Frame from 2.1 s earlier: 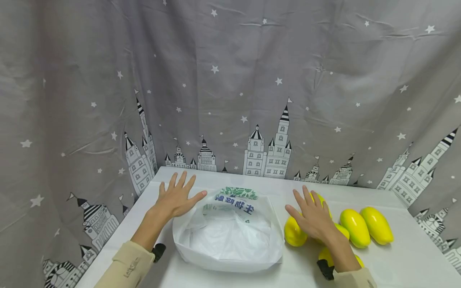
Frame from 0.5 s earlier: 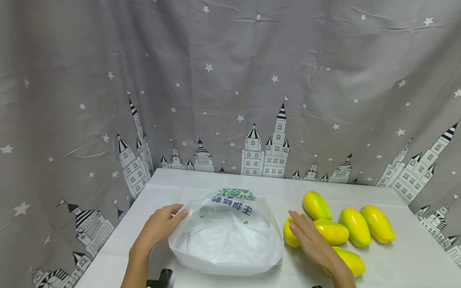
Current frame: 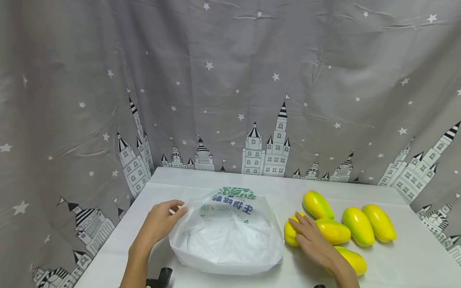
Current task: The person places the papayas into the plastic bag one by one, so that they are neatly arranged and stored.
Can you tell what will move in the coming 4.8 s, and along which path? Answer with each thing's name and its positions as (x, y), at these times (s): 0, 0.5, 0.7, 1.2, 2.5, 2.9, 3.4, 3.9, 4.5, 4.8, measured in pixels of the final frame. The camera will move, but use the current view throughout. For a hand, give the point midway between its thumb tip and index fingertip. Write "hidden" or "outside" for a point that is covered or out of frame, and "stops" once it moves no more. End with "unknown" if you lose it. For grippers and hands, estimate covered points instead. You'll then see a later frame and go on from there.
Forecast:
yellow-green papaya: (292, 232) (293, 230) (294, 230) (293, 229) (292, 228) (293, 227) (292, 226) (294, 219) (294, 211) (288, 211)
right hand: (283, 225) (282, 230) (283, 228) (283, 226) (283, 226) (283, 225) (283, 223) (287, 216) (286, 209) (280, 210)

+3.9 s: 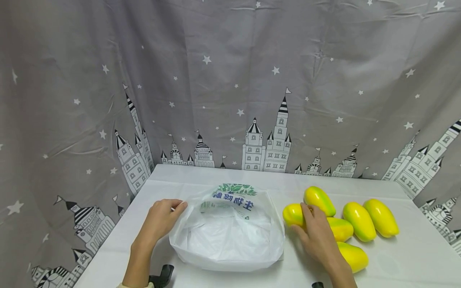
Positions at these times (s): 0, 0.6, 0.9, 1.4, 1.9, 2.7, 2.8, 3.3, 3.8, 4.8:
yellow-green papaya: (295, 216) (294, 208) (289, 208) (269, 216) (252, 225) (244, 228) (243, 225) (228, 210) (222, 205) (213, 210)
right hand: (288, 213) (287, 205) (281, 206) (261, 215) (244, 225) (234, 228) (232, 225) (218, 208) (212, 204) (204, 208)

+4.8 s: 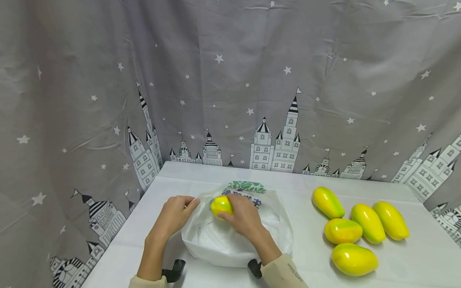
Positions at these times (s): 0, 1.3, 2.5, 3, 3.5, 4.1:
right hand: (213, 205) (214, 203) (219, 202) (219, 202) (222, 208) (229, 217)

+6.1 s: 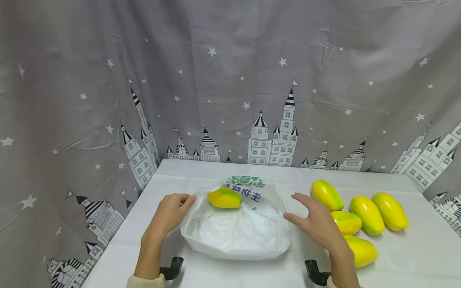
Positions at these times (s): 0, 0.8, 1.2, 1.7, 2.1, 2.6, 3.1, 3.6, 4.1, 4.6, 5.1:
yellow papaya: (345, 223) (345, 223) (335, 223) (334, 218) (332, 217) (332, 216) (332, 216) (329, 207) (322, 204) (313, 204) (303, 203)
right hand: (279, 203) (315, 214) (319, 218) (322, 211) (320, 213) (324, 213) (323, 213) (320, 204) (313, 197) (303, 196) (292, 196)

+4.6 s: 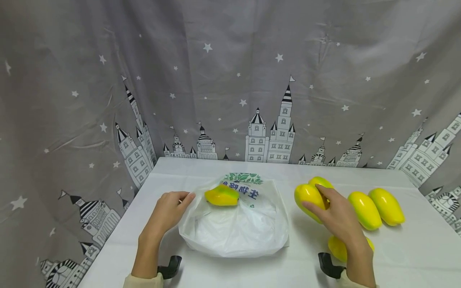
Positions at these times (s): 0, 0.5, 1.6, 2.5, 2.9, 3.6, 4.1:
yellow papaya: (310, 201) (301, 201) (251, 215) (234, 215) (229, 211) (215, 206) (212, 207)
right hand: (301, 193) (290, 193) (239, 212) (224, 213) (220, 208) (204, 203) (202, 203)

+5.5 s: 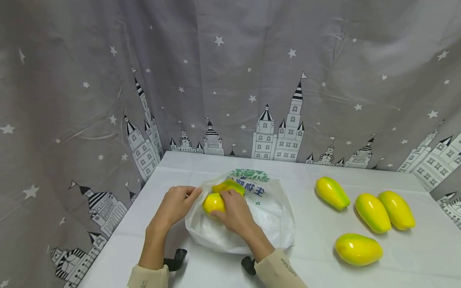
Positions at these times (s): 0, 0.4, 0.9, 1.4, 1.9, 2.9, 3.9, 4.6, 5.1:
right hand: (206, 202) (207, 203) (208, 203) (210, 205) (212, 207) (251, 226) (306, 222) (333, 210) (326, 204)

